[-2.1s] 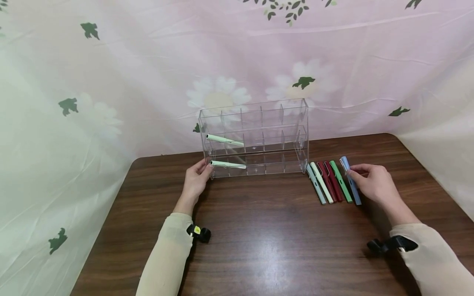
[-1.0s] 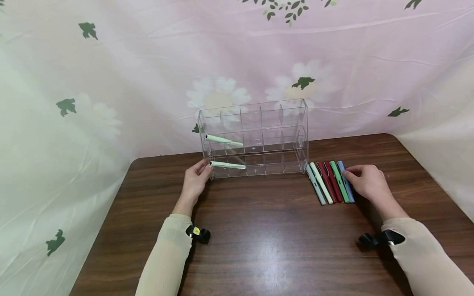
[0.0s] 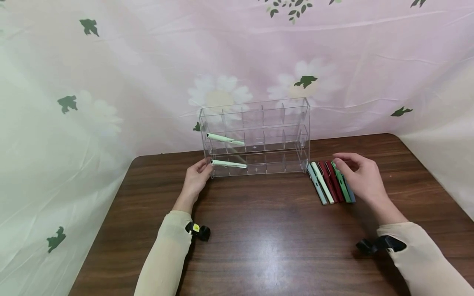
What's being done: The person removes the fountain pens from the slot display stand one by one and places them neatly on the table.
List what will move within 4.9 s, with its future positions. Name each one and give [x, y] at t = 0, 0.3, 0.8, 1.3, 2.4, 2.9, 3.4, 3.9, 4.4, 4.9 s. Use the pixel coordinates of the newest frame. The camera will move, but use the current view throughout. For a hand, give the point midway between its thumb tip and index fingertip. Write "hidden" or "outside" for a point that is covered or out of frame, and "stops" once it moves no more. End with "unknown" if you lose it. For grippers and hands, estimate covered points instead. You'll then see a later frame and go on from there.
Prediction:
pale green fountain pen: [229, 164] [229, 164] [229, 164] [229, 164] [229, 164] [229, 164] [227, 163] [226, 164] [229, 162] [232, 151]
right hand: [342, 158] [328, 156] [305, 153] [284, 156] [242, 159] [234, 159] [229, 162] [228, 164] [229, 162] [233, 149]

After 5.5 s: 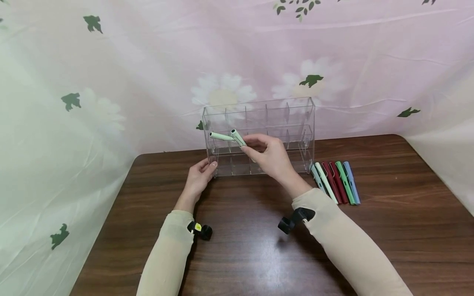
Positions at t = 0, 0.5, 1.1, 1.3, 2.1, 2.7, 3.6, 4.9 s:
pale green fountain pen: [244, 146] [259, 145] [276, 144] [282, 145] [302, 150] [313, 155] [335, 164] [366, 182]
right hand: [244, 144] [261, 142] [278, 140] [284, 141] [302, 146] [313, 150] [336, 157] [368, 174]

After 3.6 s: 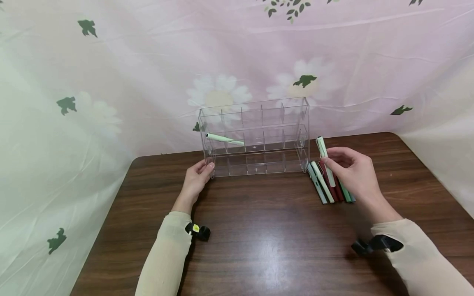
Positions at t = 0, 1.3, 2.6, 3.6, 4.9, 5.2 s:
pale green fountain pen: [327, 162] [359, 180] [349, 177] stops
right hand: [330, 155] [363, 172] [353, 156] [295, 136] [239, 134] [231, 133]

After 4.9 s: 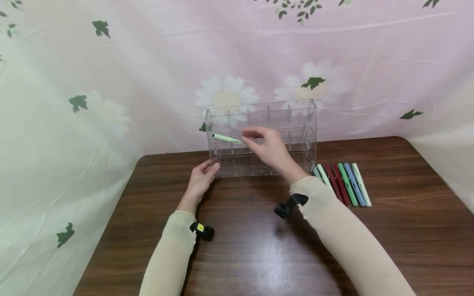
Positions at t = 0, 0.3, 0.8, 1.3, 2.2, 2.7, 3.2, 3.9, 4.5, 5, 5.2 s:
pale green fountain pen: [230, 140] [230, 140] [228, 138] [229, 139] [233, 134] [240, 124] [253, 124] [282, 129] [297, 138] [306, 145] [311, 148]
right hand: [245, 135] [237, 134] [229, 135] [225, 138] [229, 129] [238, 119] [252, 116] [282, 120] [299, 127] [308, 136] [314, 138]

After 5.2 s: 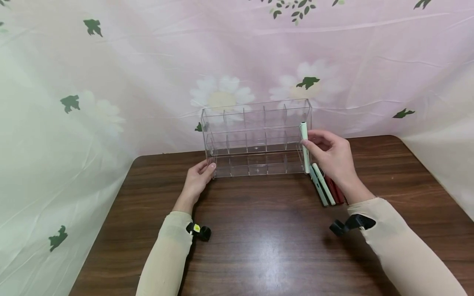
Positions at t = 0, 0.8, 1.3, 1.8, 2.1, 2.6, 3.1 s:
pale green fountain pen: [306, 147] [327, 158] [341, 166] [356, 173] [361, 178] [367, 183] [366, 183]
right hand: [309, 137] [332, 147] [347, 154] [362, 160] [367, 166] [372, 170] [372, 172]

